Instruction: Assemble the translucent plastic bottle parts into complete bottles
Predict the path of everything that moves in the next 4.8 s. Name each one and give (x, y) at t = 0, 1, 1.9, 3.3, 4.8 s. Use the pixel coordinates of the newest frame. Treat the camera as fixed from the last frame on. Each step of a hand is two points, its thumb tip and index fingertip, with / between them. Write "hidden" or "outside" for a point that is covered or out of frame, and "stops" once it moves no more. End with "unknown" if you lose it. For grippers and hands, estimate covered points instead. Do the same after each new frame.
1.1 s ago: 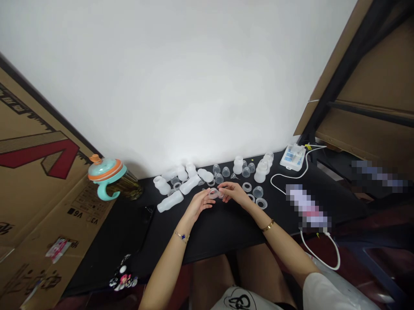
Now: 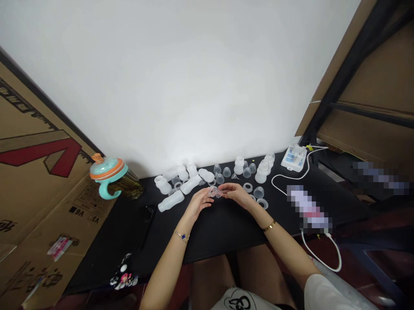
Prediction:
right hand: (223, 196)/(219, 189) (219, 195)/(218, 193) (218, 196)/(219, 195) (213, 192)/(213, 187) (211, 195)/(211, 191)

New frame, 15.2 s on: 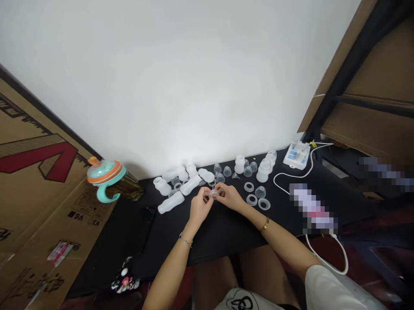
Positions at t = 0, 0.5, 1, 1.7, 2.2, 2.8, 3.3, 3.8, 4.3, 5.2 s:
right hand: (214, 196)/(214, 193) (215, 196)/(214, 192) (215, 196)/(214, 192) (214, 194)/(215, 192) (216, 195)/(212, 180) (216, 196)/(212, 180) (216, 196)/(212, 185) (216, 196)/(212, 186) (215, 194)/(211, 183) (214, 192)/(209, 188)

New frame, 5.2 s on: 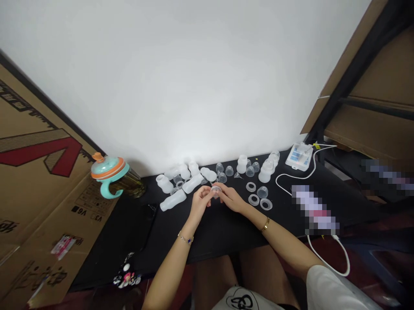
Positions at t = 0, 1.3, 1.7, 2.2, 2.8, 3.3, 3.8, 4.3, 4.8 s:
right hand: (216, 191)/(211, 187) (216, 191)/(213, 196) stops

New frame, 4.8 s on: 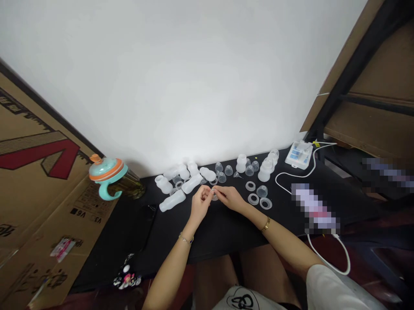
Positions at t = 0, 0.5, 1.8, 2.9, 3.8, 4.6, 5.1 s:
right hand: (215, 191)/(215, 197) (215, 191)/(214, 196) (215, 192)/(215, 197) (216, 193)/(214, 197) (217, 189)/(213, 186) (215, 190)/(212, 189) (216, 191)/(212, 190)

